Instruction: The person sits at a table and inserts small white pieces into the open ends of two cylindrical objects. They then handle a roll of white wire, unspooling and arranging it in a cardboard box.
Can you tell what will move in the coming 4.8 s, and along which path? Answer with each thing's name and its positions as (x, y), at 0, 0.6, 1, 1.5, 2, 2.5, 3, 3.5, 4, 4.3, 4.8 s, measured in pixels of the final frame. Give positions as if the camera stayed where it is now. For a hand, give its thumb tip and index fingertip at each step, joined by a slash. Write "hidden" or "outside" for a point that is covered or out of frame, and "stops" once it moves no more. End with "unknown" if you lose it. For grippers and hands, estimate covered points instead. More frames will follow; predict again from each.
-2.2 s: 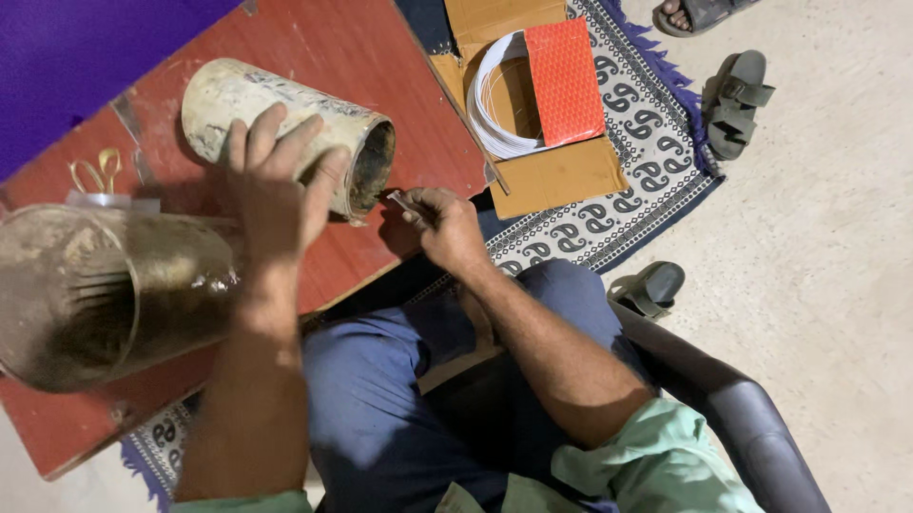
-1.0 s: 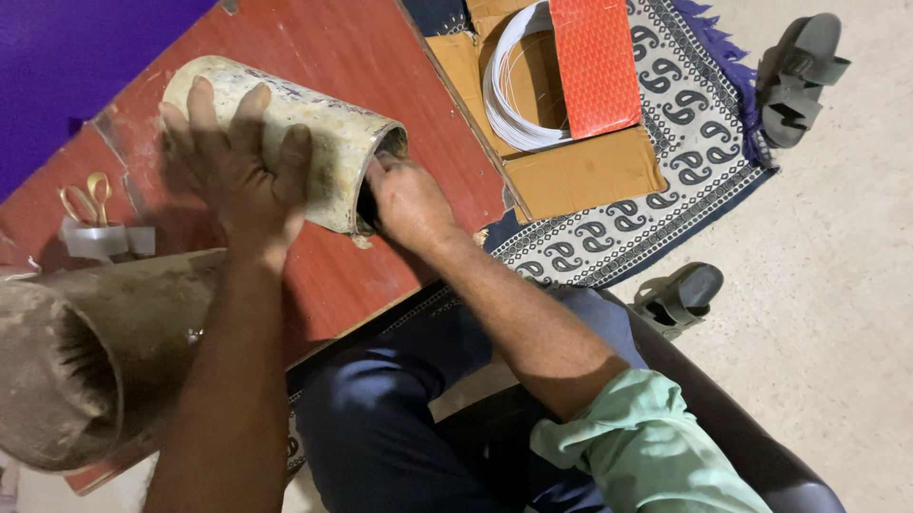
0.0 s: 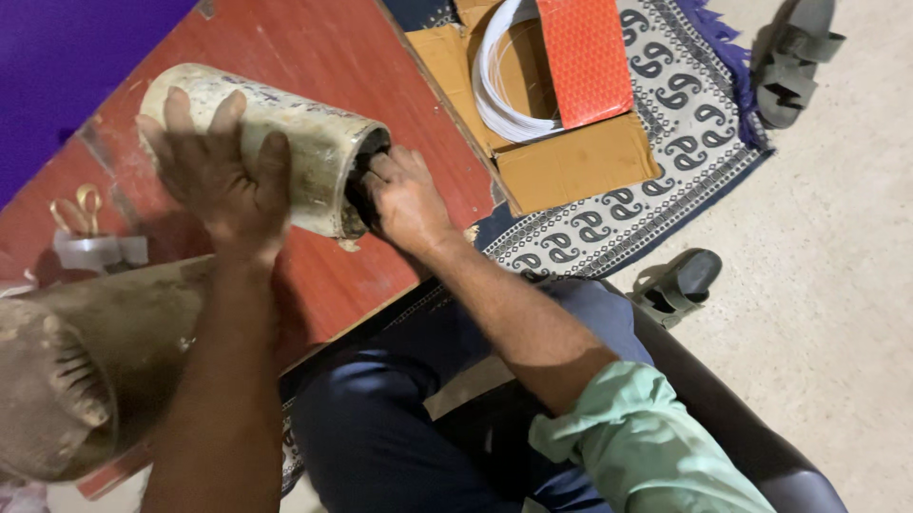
short cream metal cylinder: (264, 150) (263, 151) (264, 148) (264, 149) (264, 150) (263, 150) (265, 151) (264, 152) (260, 156) (282, 175) (425, 184)
large slotted metal stator cylinder: (97, 368) (97, 368) (97, 368) (97, 368) (97, 368) (97, 368) (97, 368) (97, 368) (97, 368) (97, 368) (127, 323)
left hand: (282, 138)/(242, 98) (279, 142)/(238, 106) (281, 136)/(239, 98) (280, 138)/(240, 101) (280, 144)/(238, 107) (276, 142)/(240, 103) (278, 138)/(240, 96) (275, 146)/(235, 102) (206, 150)/(148, 127) (248, 215)/(199, 204) (294, 238)/(330, 240)
right hand: (364, 200)/(364, 187) (367, 192)/(370, 179) (376, 198)/(377, 187) (368, 199)/(368, 181) (363, 193)/(365, 179) (368, 194)/(370, 182) (362, 191)/(368, 180) (365, 200)/(366, 182) (363, 205)/(365, 186) (376, 197)/(375, 175) (493, 102)/(464, 123)

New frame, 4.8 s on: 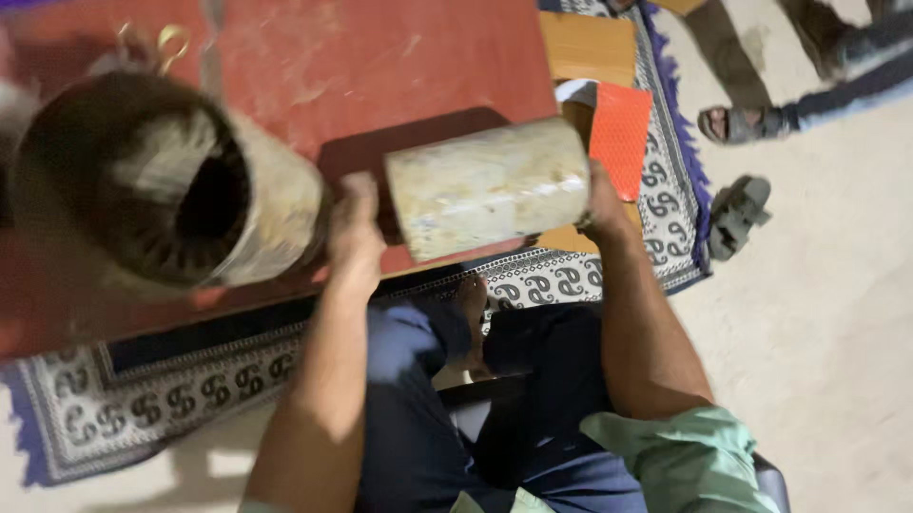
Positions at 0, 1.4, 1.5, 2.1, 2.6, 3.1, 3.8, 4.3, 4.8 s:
short cream metal cylinder: (489, 188) (467, 182) (466, 180) (475, 178) (475, 184) (478, 196) (472, 193) (460, 175) (415, 182)
large slotted metal stator cylinder: (168, 185) (31, 211) (59, 203) (58, 203) outside (54, 230) stops
gold-handled scissors: (151, 54) (151, 54) (151, 54) (151, 54) (151, 54) (151, 54) (201, 88) (284, 163) (268, 162)
translucent plastic strip: hidden hidden hidden hidden hidden hidden hidden (247, 142) (293, 183)
left hand: (359, 183)/(382, 200) (275, 224)/(232, 212) (249, 167)/(211, 190) (6, 227)/outside (62, 145)/(45, 136) (237, 103)/(117, 49) (228, 111)/(207, 87) (319, 192)/(308, 174) (294, 199)/(293, 192)
right hand: (581, 149)/(547, 154) (561, 167)/(541, 148) (560, 164)/(542, 144) (568, 167)/(550, 156) (560, 194)/(553, 175) (564, 211)/(551, 199) (544, 206)/(537, 192) (555, 176)/(534, 161) (475, 200)/(460, 186)

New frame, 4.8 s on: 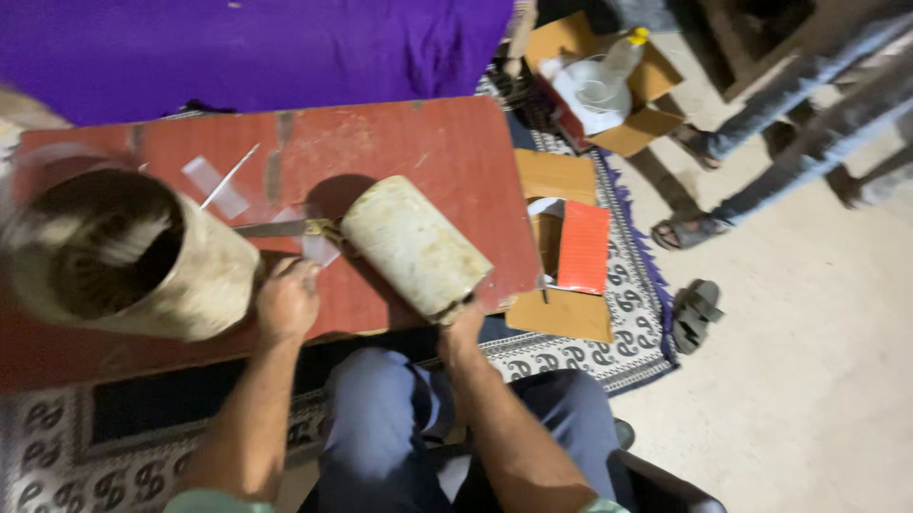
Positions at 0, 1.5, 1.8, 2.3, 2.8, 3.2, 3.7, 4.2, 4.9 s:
translucent plastic strip: (317, 254) (421, 334) (463, 356) (453, 409) (459, 398) (448, 383) (466, 435) (473, 450) (459, 439)
left hand: (316, 265)/(315, 261) (393, 328)/(398, 321) (440, 347)/(445, 342) (453, 375)/(457, 371) (444, 364)/(448, 351) (440, 374)/(445, 368) (454, 389)/(457, 368) (456, 396)/(455, 377) (462, 397)/(456, 392)
right hand: (460, 274)/(449, 264) (492, 367)/(508, 332) (500, 380)/(517, 335) (462, 396)/(458, 367) (460, 377)/(459, 361) (470, 374)/(462, 363) (475, 384)/(472, 372) (474, 389)/(473, 376) (476, 399)/(471, 394)

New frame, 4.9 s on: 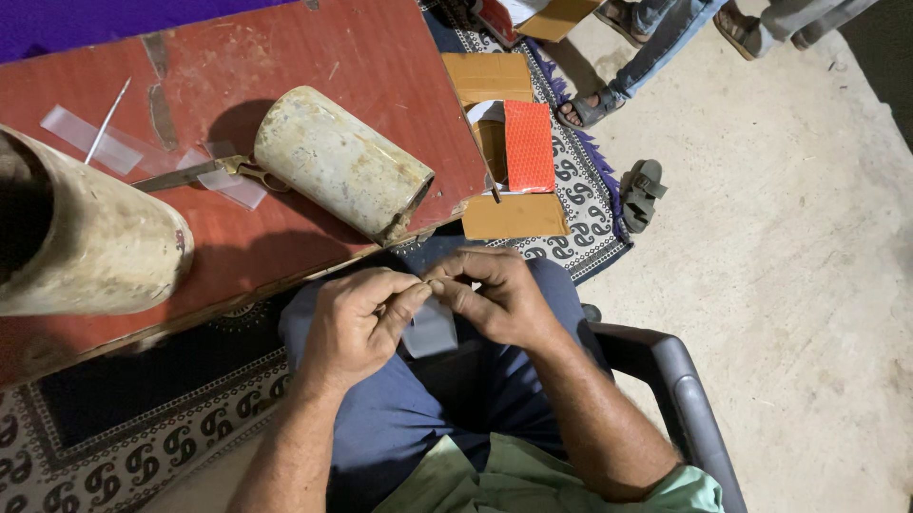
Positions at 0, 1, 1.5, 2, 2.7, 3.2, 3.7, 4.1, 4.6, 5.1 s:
translucent plastic strip: (429, 325) (399, 353) (433, 315) (410, 237) (429, 259) (430, 307) (448, 337) (444, 322) (441, 336) (417, 301)
left hand: (424, 286)/(418, 284) (422, 296)/(421, 299) (429, 293)/(422, 298) (401, 269)/(403, 255) (418, 283)/(411, 256) (402, 277)/(401, 266) (419, 294)/(411, 270) (410, 293)/(407, 279) (417, 287)/(411, 283) (386, 267)/(380, 271)
right hand: (439, 287)/(434, 284) (435, 304)/(432, 291) (442, 292)/(443, 285) (467, 238)/(455, 256) (443, 249)/(437, 245) (426, 274)/(417, 267) (435, 284)/(431, 271) (428, 285)/(424, 274) (432, 286)/(426, 284) (437, 259)/(435, 253)

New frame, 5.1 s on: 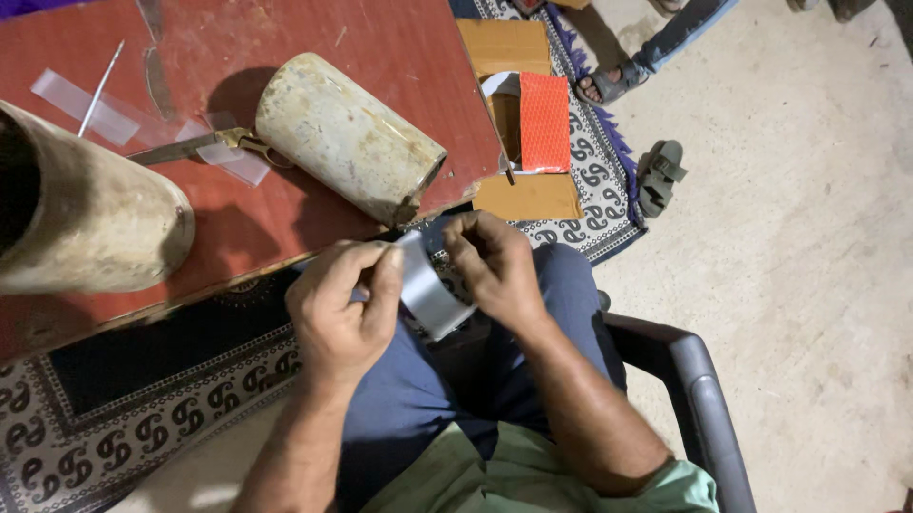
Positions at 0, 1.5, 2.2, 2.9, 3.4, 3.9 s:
translucent plastic strip: (428, 289) (424, 265) (421, 280) (386, 211) hidden hidden
left hand: (396, 253)/(390, 256) (406, 251)/(402, 246) (403, 264)/(400, 260) (394, 262)/(361, 211) (391, 260)/(368, 213) (383, 265)/(367, 218)
right hand: (449, 243)/(446, 236) (443, 260)/(439, 235) (415, 293)/(419, 249) (394, 225)/(395, 209) (381, 230)/(371, 211) (376, 228)/(370, 210)

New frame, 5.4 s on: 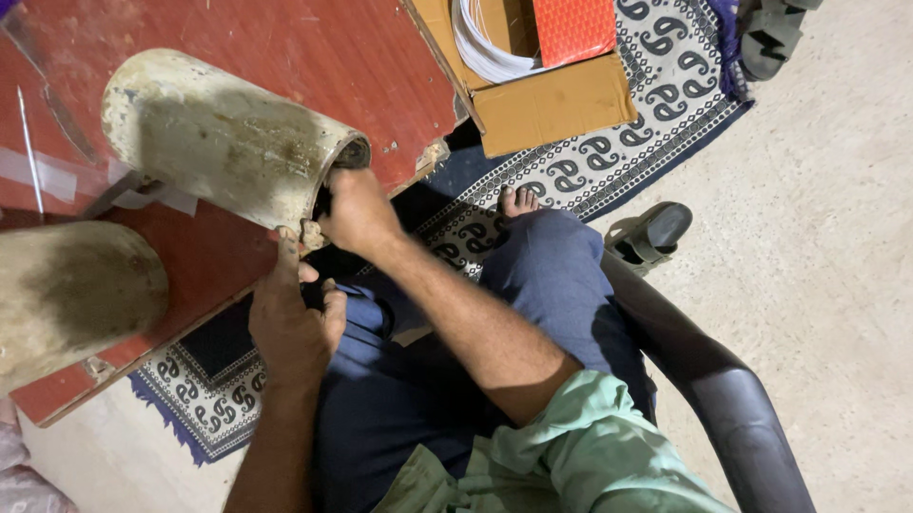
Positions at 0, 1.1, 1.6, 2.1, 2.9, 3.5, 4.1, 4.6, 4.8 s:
short cream metal cylinder: (234, 140) (236, 138) (237, 139) (246, 132) stops
left hand: (329, 288)/(283, 232) (330, 288)/(288, 232) (326, 288)/(289, 227) (329, 272)/(294, 209) (337, 264)/(297, 200) stops
right hand: (332, 212)/(330, 195) (359, 232)/(355, 210) (350, 230)/(357, 218) (345, 207)/(346, 194) (345, 199)/(349, 180) (344, 202)/(347, 186) (350, 210)/(358, 189) (358, 201)/(364, 192) (343, 197)/(346, 183)

